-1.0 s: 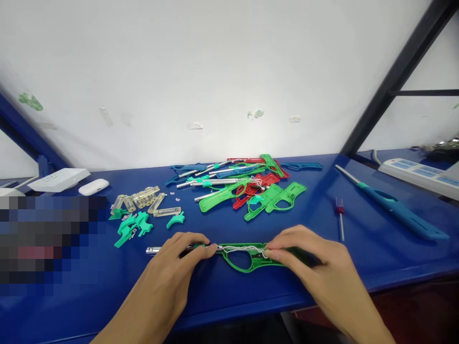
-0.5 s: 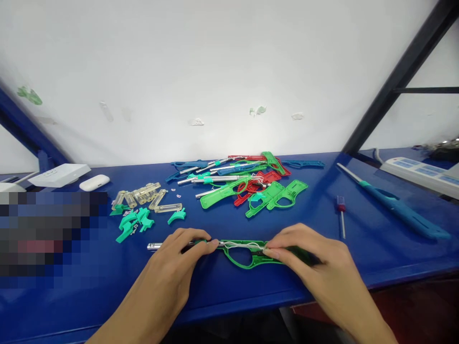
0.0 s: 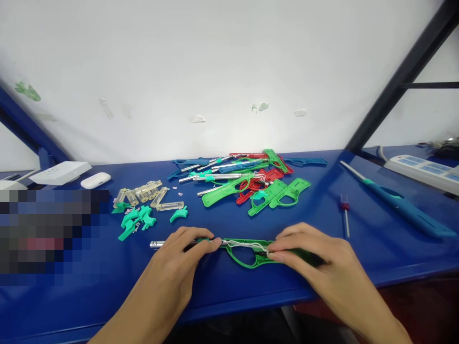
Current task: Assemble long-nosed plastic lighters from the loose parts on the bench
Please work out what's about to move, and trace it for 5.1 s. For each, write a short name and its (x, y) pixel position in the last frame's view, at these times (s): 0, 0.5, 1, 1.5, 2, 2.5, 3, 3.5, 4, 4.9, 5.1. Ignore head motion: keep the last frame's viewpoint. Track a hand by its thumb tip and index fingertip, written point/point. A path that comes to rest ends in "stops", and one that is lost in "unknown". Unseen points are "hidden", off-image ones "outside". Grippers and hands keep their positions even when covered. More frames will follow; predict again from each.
green lighter shell half: (265, 254) (262, 256) (264, 253) (265, 252) (266, 256) (267, 255) (263, 252) (256, 257) (253, 258) (253, 258) (251, 261)
left hand: (196, 246)/(223, 246) (192, 247)/(223, 247) (196, 248)/(223, 246) (222, 255)/(226, 247) (228, 241)/(229, 251) (243, 240)/(228, 254) (243, 241)/(228, 253) (233, 240)/(226, 249) (226, 241)/(226, 250) (219, 245)/(233, 251) (214, 250)/(232, 257)
right hand: (272, 253)/(268, 254) (276, 257)/(269, 259) (284, 266)/(265, 253) (282, 269)/(265, 253) (283, 268)/(267, 255) (279, 258)/(265, 260) (255, 243)/(268, 252) (257, 246)/(257, 251) (275, 254)/(263, 264) (271, 254)/(253, 255) (265, 260)/(249, 263)

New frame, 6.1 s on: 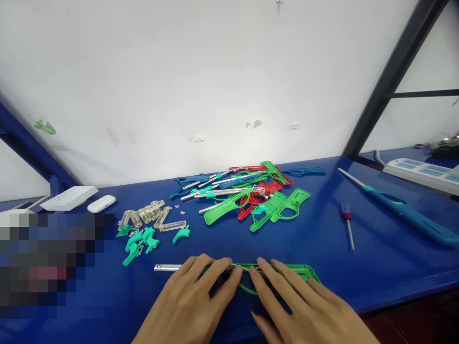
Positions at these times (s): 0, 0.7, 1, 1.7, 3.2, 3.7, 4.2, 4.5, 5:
silver nozzle tube with white wires: (207, 268) (205, 270) (202, 275) (204, 277) (203, 275) (204, 275) (202, 275) stops
teal plastic trigger: (182, 233) (182, 233) (182, 233) (182, 233) (182, 233) (182, 233) (182, 233) (181, 233) (246, 281)
left hand: (214, 278)/(242, 271) (219, 282)/(241, 271) (240, 293)/(244, 275) (244, 301)/(246, 274) (240, 298)/(242, 267) (247, 301)/(239, 265) (171, 245)/(184, 234) (170, 236)/(176, 237) (220, 280)/(234, 288)
right hand: (260, 301)/(250, 269) (271, 293)/(253, 273) (275, 298)/(253, 272) (261, 301)/(247, 276) (293, 259)/(284, 228) unknown

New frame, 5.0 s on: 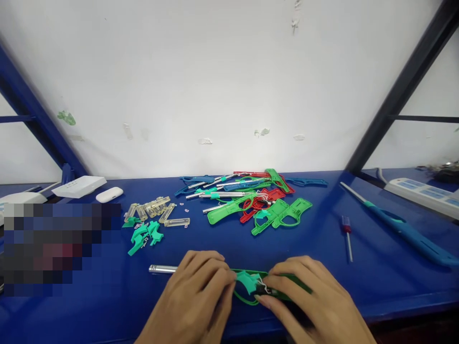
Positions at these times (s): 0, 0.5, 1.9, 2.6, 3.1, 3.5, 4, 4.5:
green lighter shell half: (264, 286) (261, 292) (265, 290) (271, 294) (267, 293) (267, 302) (267, 300) (265, 304)
teal plastic trigger: (247, 281) (245, 281) (244, 280) (243, 279) (243, 278) (242, 278) (243, 283) (248, 291)
left hand: (223, 278)/(236, 286) (226, 277)/(236, 285) (221, 282)/(236, 286) (222, 284)/(236, 286) (217, 285)/(234, 288) (221, 285)/(234, 290) (217, 289)/(236, 283) (229, 284)/(239, 288)

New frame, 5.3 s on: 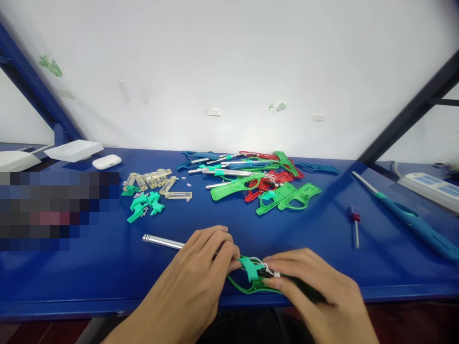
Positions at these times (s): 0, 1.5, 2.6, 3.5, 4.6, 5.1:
teal plastic trigger: (250, 268) (253, 269) (252, 270) (253, 281) (251, 274) (252, 270)
left hand: (227, 258)/(238, 267) (233, 259)/(241, 266) (244, 268)/(248, 273) (238, 269)/(245, 282) (208, 268)/(237, 265) (216, 264)/(238, 261)
right hand: (267, 273)/(266, 277) (270, 270)/(273, 273) (271, 276)/(270, 280) (269, 288)/(262, 289) (261, 281)/(264, 273) (263, 278)/(265, 277)

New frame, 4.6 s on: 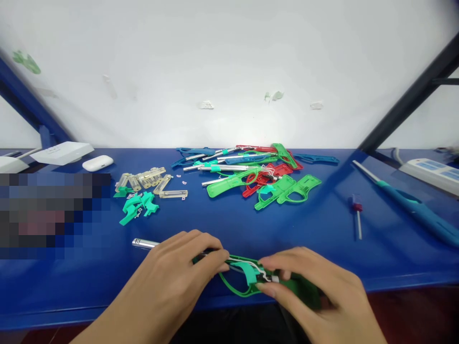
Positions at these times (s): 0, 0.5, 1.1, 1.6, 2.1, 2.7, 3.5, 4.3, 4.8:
silver nozzle tube with white wires: (194, 253) (193, 252) (195, 255) (195, 258) (194, 261) (191, 262) (193, 262) (190, 265) (190, 266)
teal plastic trigger: (249, 273) (250, 269) (254, 263) (254, 264) (253, 266) (253, 268) (253, 268) (251, 265) (250, 264)
left hand: (204, 269)/(235, 264) (211, 266)/(235, 260) (208, 275)/(240, 257) (230, 255)/(243, 260) (228, 256)/(245, 261) (227, 256)/(243, 259) (238, 273)/(251, 268) (215, 279)/(262, 271) (233, 284)/(263, 274)
right hand: (260, 280)/(262, 272) (262, 276)/(263, 276) (267, 265)/(271, 271) (270, 262)/(275, 275) (270, 268)/(276, 282) (269, 269)/(272, 279) (273, 270)/(267, 272) (278, 269)/(264, 268) (279, 267)/(280, 277)

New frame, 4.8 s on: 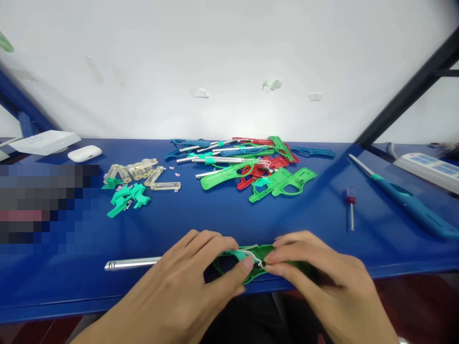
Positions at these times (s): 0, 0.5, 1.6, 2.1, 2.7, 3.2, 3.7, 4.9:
silver nozzle tube with white wires: (179, 259) (180, 259) (177, 265) (175, 269) (176, 269) stops
teal plastic trigger: (242, 257) (242, 258) (245, 266) stops
left hand: (224, 277)/(255, 266) (241, 285)/(255, 265) (243, 285)/(245, 257) (241, 287)/(245, 259) (239, 286)/(235, 264) (242, 286)/(228, 267) (199, 267)/(210, 259) (198, 281)/(223, 265)
right hand: (270, 260)/(271, 270) (276, 267)/(267, 271) (268, 270)/(248, 258) (267, 272)/(254, 269) stops

